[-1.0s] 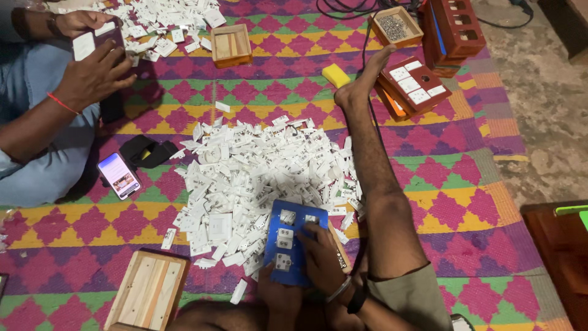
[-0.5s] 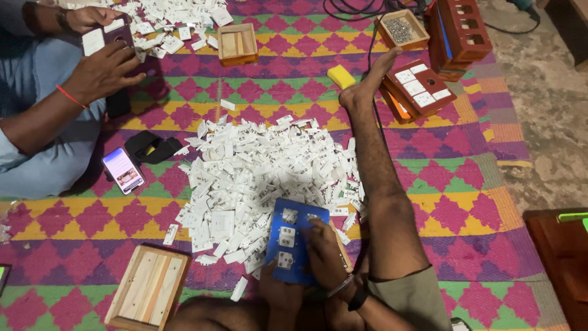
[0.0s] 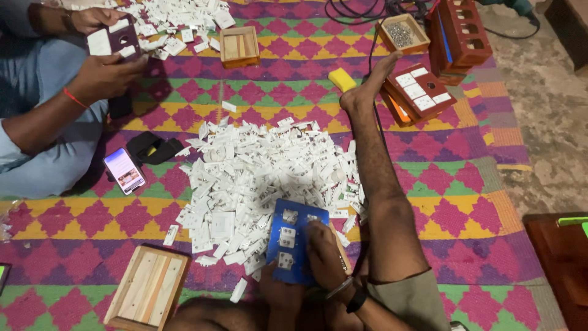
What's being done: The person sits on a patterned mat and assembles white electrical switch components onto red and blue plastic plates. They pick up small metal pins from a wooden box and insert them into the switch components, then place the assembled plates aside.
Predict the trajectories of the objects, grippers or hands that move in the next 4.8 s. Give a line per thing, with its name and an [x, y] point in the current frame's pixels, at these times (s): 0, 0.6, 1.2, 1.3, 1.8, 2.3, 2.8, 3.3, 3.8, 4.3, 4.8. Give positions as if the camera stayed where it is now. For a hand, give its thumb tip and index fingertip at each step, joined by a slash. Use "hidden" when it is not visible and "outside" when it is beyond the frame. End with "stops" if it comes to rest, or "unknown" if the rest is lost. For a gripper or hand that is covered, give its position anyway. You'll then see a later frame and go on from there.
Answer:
blue plastic switch plate: [297, 242] [300, 241] [281, 237] [283, 235] [297, 234] [308, 236] [306, 238] stops
left hand: [272, 258]/[284, 242] [274, 262]/[282, 240] [250, 261]/[258, 243] [251, 259]/[259, 242] [265, 256]/[274, 241] [278, 256]/[291, 240] [279, 257]/[290, 245] [272, 253]/[284, 241] [272, 253]/[284, 241] [278, 253]/[286, 240] [271, 251]/[286, 239]
right hand: [312, 251]/[302, 234] [315, 252]/[305, 239] [333, 268]/[326, 252] [331, 262]/[322, 251] [331, 246]/[332, 244] [312, 241]/[310, 242] [306, 241]/[307, 241] [300, 245]/[301, 242] stops

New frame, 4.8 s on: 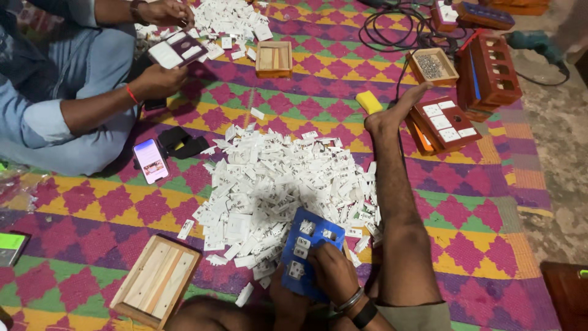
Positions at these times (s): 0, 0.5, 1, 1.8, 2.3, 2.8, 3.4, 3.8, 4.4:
blue plastic switch plate: [311, 254] [313, 255] [314, 255] [314, 255] [317, 256] [311, 251] [312, 250] [307, 250] [281, 247]
left hand: [279, 260]/[296, 250] [281, 261]/[296, 252] [281, 262]/[295, 251] [283, 260]/[297, 251] [285, 263]/[297, 252] [278, 264]/[291, 250] [277, 264]/[290, 250] [270, 265]/[283, 246] [246, 267]/[260, 247]
right hand: [311, 258]/[313, 257] [313, 259]/[314, 256] [312, 259]/[317, 257] [317, 261]/[315, 257] [313, 258]/[321, 259] [324, 264]/[317, 252] [321, 277]/[312, 259] [324, 267]/[315, 257] [333, 287]/[325, 274]

